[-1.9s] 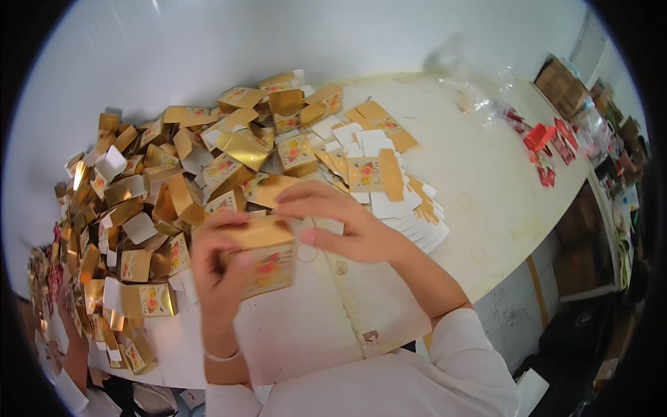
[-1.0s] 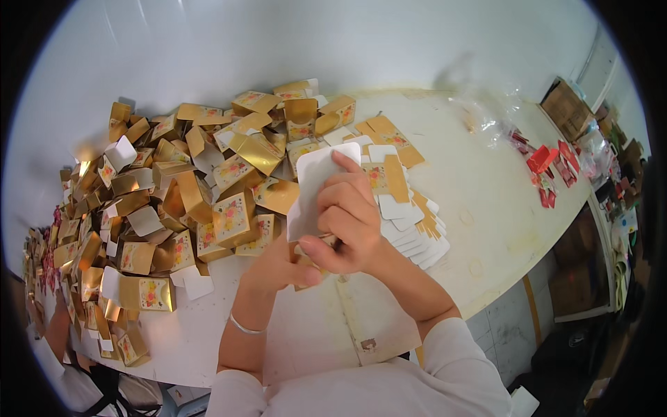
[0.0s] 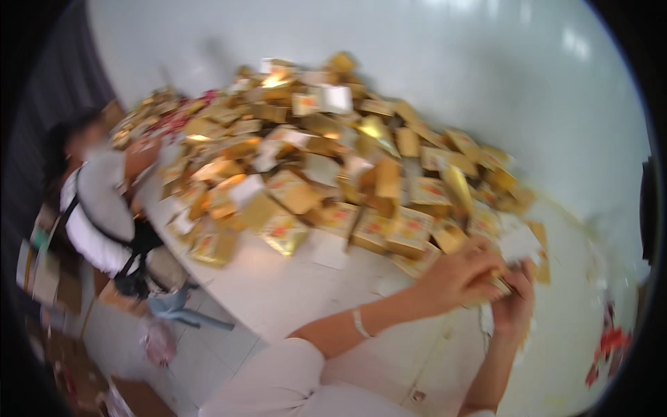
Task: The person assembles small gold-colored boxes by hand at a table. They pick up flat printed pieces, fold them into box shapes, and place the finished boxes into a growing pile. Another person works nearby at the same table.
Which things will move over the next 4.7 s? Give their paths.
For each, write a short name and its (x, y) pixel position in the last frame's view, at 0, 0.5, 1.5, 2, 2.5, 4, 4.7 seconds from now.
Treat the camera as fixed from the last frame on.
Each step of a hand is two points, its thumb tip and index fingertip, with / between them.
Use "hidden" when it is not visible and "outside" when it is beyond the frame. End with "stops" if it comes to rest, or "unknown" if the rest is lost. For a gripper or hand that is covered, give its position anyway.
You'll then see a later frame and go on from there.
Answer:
gold floral paper box: (498, 276) (477, 276) (470, 284) (470, 254) hidden hidden hidden
gold floral paper box: (527, 273) (527, 273) (527, 273) (527, 273) (507, 266) (490, 274) (489, 282)
left hand: (491, 295)/(492, 266) (489, 281)/(478, 254) (475, 285)/(482, 251) (439, 250)/(438, 231) (444, 235)/(454, 208) (480, 287)/(487, 249) (476, 287)/(474, 234)
right hand: (507, 273)/(514, 243) (531, 272)/(505, 254) (497, 285)/(486, 264) (485, 280)/(488, 250) (503, 254)/(513, 262) (504, 266)/(503, 238) (498, 275)/(498, 254)

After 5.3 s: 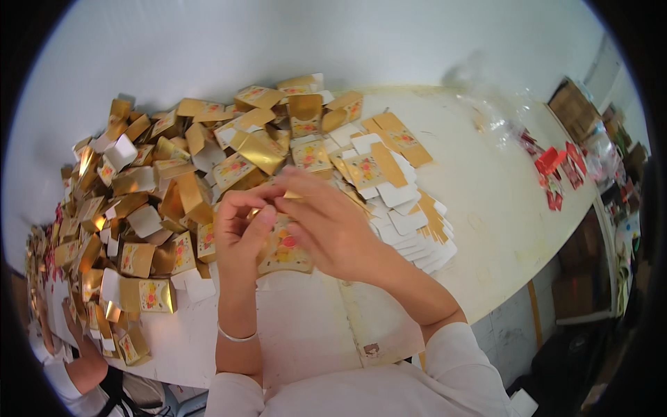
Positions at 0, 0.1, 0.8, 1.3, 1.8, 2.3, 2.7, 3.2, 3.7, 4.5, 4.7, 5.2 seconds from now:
gold floral paper box: (281, 240) (294, 250) hidden hidden hidden hidden hidden hidden hidden hidden hidden hidden
gold floral paper box: (370, 169) (370, 169) (366, 167) (326, 190) (300, 208) (307, 232) (303, 231) (293, 236) hidden hidden hidden hidden
gold floral paper box: hidden hidden hidden hidden hidden (356, 158) (356, 158) (356, 158) (351, 158) (357, 195) (335, 221) (309, 197)
left hand: (271, 213)/(263, 204) (274, 216)/(267, 209) (284, 219)/(270, 182) (328, 272)/(328, 210) (285, 232)/(239, 181) (285, 222)/(279, 201) (309, 231)/(267, 176) (295, 216)/(273, 175) unknown
right hand: (291, 229)/(285, 202) (291, 230)/(284, 206) (349, 160)/(358, 158) (306, 210)/(319, 226) (324, 158)/(285, 162) (320, 200)/(299, 189) (314, 218)/(298, 205) (302, 226)/(285, 199) (365, 158)/(363, 149) (353, 175)/(360, 192) (328, 207)/(340, 225) (347, 157)/(316, 153)

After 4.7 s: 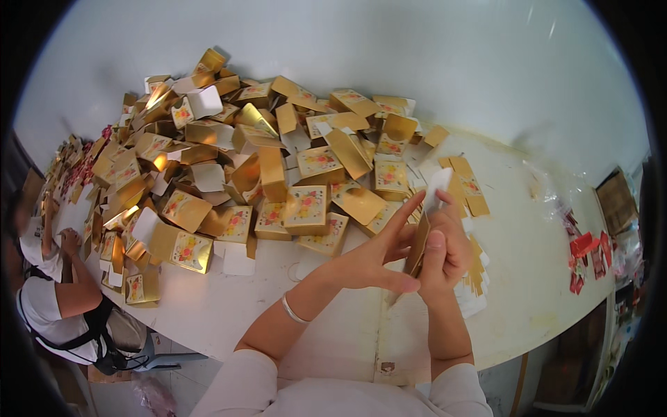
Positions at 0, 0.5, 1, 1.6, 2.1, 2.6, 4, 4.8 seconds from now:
gold floral paper box: (419, 242) (397, 213) (394, 222) (386, 232) (387, 238) (341, 246) hidden hidden
gold floral paper box: hidden hidden hidden hidden hidden (458, 204) (423, 233) (393, 224)
left hand: (417, 288)/(413, 194) (395, 225)/(383, 175) (397, 237)/(381, 184) (391, 235)/(370, 196) (400, 249)/(381, 181) (348, 240)/(335, 209) (432, 287)/(422, 203) (402, 229)/(393, 203)
right hand: (424, 228)/(424, 246) (439, 190)/(411, 176) (417, 217)/(412, 178) (422, 219)/(404, 207) (408, 220)/(401, 202) (358, 249)/(366, 190) (436, 202)/(439, 225) (426, 195)/(412, 170)

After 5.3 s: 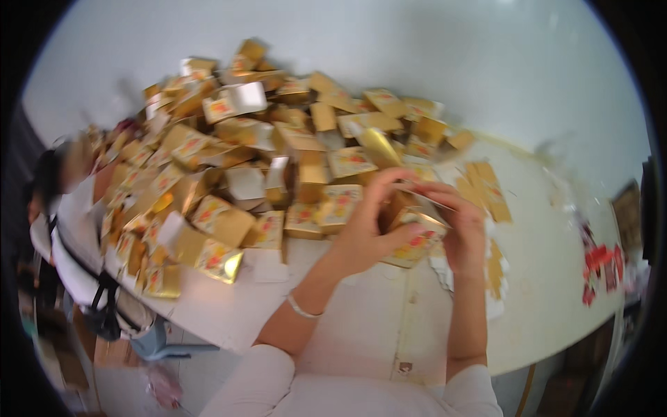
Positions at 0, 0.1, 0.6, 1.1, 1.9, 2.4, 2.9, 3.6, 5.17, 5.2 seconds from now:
gold floral paper box: (413, 227) (411, 229) (413, 233) (228, 99) hidden hidden hidden hidden hidden hidden
gold floral paper box: hidden hidden (475, 204) (462, 203) (508, 200) (469, 199) (457, 220) (421, 247) hidden hidden
stack of flat gold and white box blanks: (482, 269) (482, 269) (482, 269) (482, 269) (482, 269) (482, 269) (482, 269) (482, 269) (470, 274) (468, 276)
left hand: (418, 229)/(407, 173) (417, 232)/(407, 172) (414, 223)/(408, 184) (242, 103)/(204, 65) (466, 278)/(445, 183) (442, 268)/(446, 199) (447, 252)/(429, 174) (415, 245)/(397, 191) (431, 320)/(446, 284) (429, 323)/(444, 287)
right hand: (461, 207)/(428, 198) (447, 212)/(426, 201) (425, 220)/(415, 204) (461, 192)/(461, 188) (521, 176)/(513, 170) (525, 184)/(520, 154) (504, 199)/(479, 178) (459, 226)/(434, 213) (451, 266)/(461, 248) (452, 269)/(460, 253)

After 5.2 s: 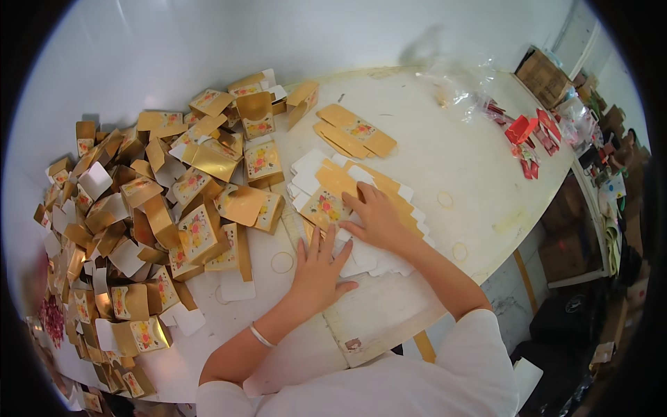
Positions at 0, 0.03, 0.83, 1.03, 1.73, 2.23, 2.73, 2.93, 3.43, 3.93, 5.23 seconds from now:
gold floral paper box: (328, 203) (330, 206) (272, 227) (267, 223) (253, 237) (256, 243) (238, 247) (205, 243) hidden hidden hidden
gold floral paper box: hidden hidden hidden hidden hidden hidden hidden (325, 201) (322, 192) (293, 225) (260, 237)
left hand: (356, 284)/(349, 243) (356, 288)/(349, 247) (288, 282)/(293, 225) (283, 256)/(259, 195) (253, 239)/(204, 198) (264, 246)/(217, 188) (235, 229)/(218, 206) (205, 246)/(182, 234) (205, 233)/(179, 199) (320, 304)/(303, 212) (280, 246)/(225, 180)
right hand: (347, 221)/(348, 199) (350, 224)/(350, 204) (256, 227)/(280, 233) (308, 160)/(300, 135) (278, 205)/(247, 206) (274, 204)/(252, 193) (252, 237)/(231, 220) (252, 229)/(232, 206) (304, 184)/(315, 184) (278, 265)/(291, 260) (279, 205)/(260, 192)

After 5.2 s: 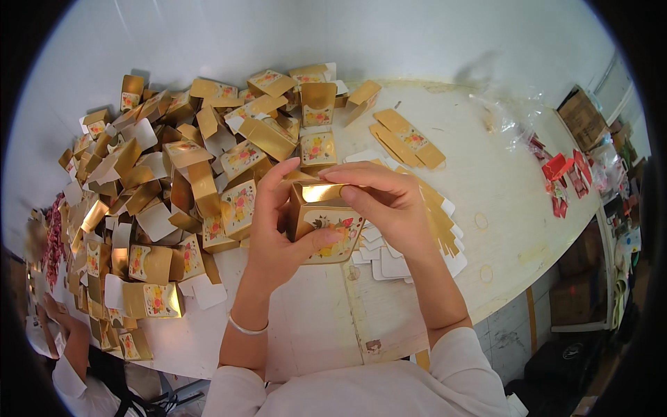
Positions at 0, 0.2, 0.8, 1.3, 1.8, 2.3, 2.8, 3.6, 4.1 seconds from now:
gold floral paper box: (326, 221) (319, 220) (295, 233) hidden hidden hidden hidden hidden hidden
gold floral paper box: hidden hidden hidden (362, 194) (373, 179) (342, 200) (337, 223) (326, 226) hidden
left hand: (339, 234)/(294, 159) (331, 225)/(294, 163) (298, 237)/(275, 217) (206, 189)/(171, 146) (373, 254)/(349, 173) (359, 233)/(301, 156) (330, 213)/(291, 167) (318, 210)/(306, 176) (69, 163)/(30, 163)
right hand: (346, 194)/(331, 178) (343, 209)/(327, 190) (336, 217)/(314, 195) (350, 183)/(358, 178) (367, 171)/(381, 189) (377, 147)/(345, 151) (369, 179)/(338, 178) (354, 199)/(333, 190) (357, 167)/(360, 162)

